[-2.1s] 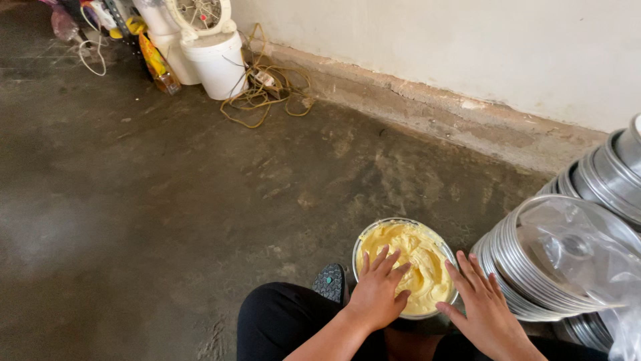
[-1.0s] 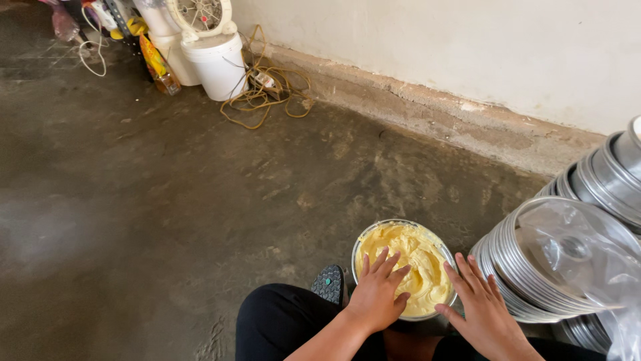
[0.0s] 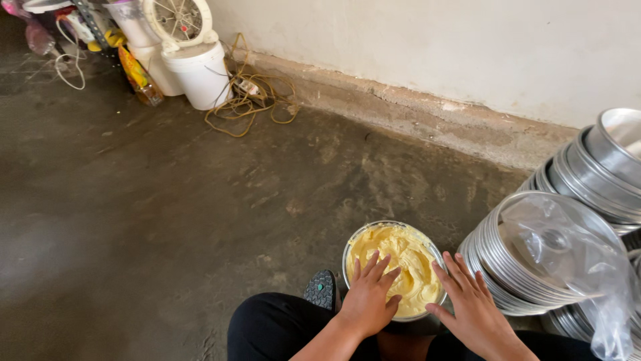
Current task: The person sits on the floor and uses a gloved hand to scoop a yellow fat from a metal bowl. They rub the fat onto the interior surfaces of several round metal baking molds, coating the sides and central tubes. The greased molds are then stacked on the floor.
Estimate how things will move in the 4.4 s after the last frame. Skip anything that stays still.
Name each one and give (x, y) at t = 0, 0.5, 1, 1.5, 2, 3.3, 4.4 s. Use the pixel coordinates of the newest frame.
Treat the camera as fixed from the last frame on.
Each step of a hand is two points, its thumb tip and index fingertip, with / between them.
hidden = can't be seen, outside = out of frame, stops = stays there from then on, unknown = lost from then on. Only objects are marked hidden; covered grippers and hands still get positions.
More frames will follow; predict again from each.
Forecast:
right hand: (429, 305)/(434, 260) (430, 305)/(434, 260) (430, 306)/(433, 262) (429, 307)/(432, 263) (428, 307)/(431, 263) (429, 308)/(429, 264) (441, 314)/(441, 270)

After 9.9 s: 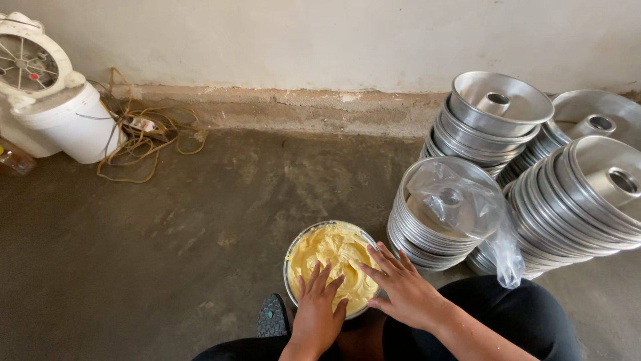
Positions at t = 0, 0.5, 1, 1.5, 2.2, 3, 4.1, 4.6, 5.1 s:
right hand: (371, 305)/(359, 263) (369, 305)/(358, 262) (368, 304)/(357, 261) (369, 303)/(357, 260) (361, 291)/(353, 258) (368, 292)/(360, 256) (369, 296)/(357, 260) (439, 231)/(443, 207) (462, 231)/(459, 226)

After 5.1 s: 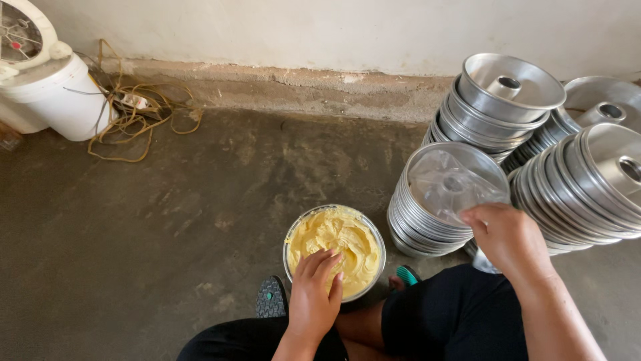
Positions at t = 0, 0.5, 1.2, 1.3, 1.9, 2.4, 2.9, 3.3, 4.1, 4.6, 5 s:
clear plastic bag: (465, 195) (367, 194) (331, 213) (327, 219) (336, 196) (370, 194) (401, 231) (407, 237) (382, 248) (373, 247) (384, 243)
left hand: (339, 275)/(338, 256) (375, 263)/(348, 219) (312, 230)/(309, 226) (316, 222)/(314, 219) (395, 246)/(391, 237) (409, 283)/(398, 261) (426, 315)/(423, 313) (435, 328)/(431, 315) (445, 318)/(445, 304) (398, 316)/(390, 301) (387, 321)/(381, 319)
right hand: (467, 217)/(464, 213) (394, 183)/(385, 187) (377, 209)/(379, 196) (391, 220)/(394, 210) (355, 260)/(351, 246) (403, 203)/(372, 176) (398, 201)/(385, 171) (406, 197)/(388, 167) (370, 196)/(358, 177) (384, 187)/(355, 176) (388, 179)/(354, 181)

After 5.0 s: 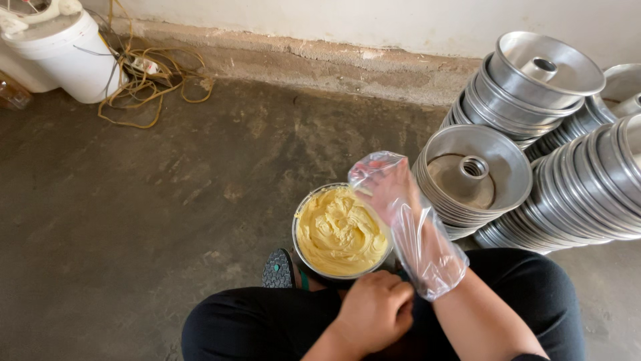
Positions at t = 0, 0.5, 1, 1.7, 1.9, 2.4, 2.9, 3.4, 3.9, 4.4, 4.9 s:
clear plastic bag: (409, 221) (419, 235) (405, 227) (373, 211) (359, 208) (341, 217) (334, 230) (382, 217) (387, 214) (387, 216) (414, 224)
left hand: (404, 300)/(398, 298) (276, 215)/(280, 217) (278, 215)/(282, 218) (276, 214)/(280, 216) (274, 211)/(279, 215) (270, 211)/(274, 212) (270, 210)/(274, 212) (273, 211)/(277, 213) (275, 212)/(279, 214) (280, 213)/(283, 216) (299, 196)/(305, 195)
right hand: (409, 160)/(372, 162) (401, 179)/(375, 198) (391, 173)/(372, 190) (360, 162)/(337, 180) (345, 163)/(329, 180) (314, 176)/(310, 190) (299, 193)/(295, 213) (339, 188)/(337, 206) (344, 191)/(343, 201) (345, 202)/(344, 206) (361, 186)/(356, 184)

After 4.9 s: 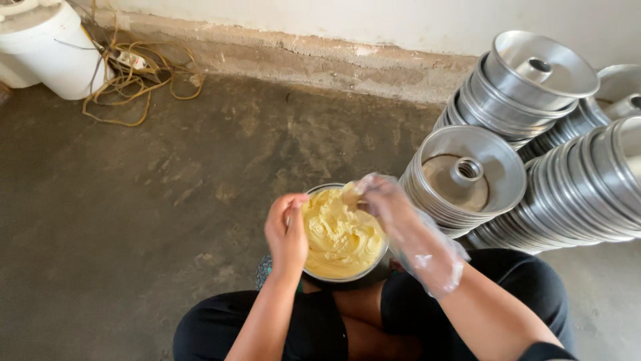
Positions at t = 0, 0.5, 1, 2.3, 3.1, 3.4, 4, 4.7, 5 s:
clear plastic bag: (414, 231) (506, 221) (508, 216) (406, 268) (348, 267) (344, 271) (351, 268) (362, 225) (361, 259)
round metal tube mold: (469, 171) (469, 171) (474, 168) (352, 206) (284, 210) (278, 211) (285, 210) (289, 210) (290, 206)
left hand: (296, 203)/(302, 201) (432, 182)/(421, 178) (440, 173)/(422, 167) (340, 250)/(317, 242) (247, 229)/(263, 214) (243, 228)/(258, 214) (249, 220)/(263, 213) (250, 233)/(271, 215) (266, 236)/(277, 220)
right hand: (359, 191)/(355, 189) (496, 154)/(491, 141) (500, 148)/(510, 138) (363, 187)/(359, 182) (287, 256)/(278, 246) (283, 259)/(276, 252) (298, 255)/(290, 254) (305, 230)/(298, 216) (293, 240)/(280, 235)

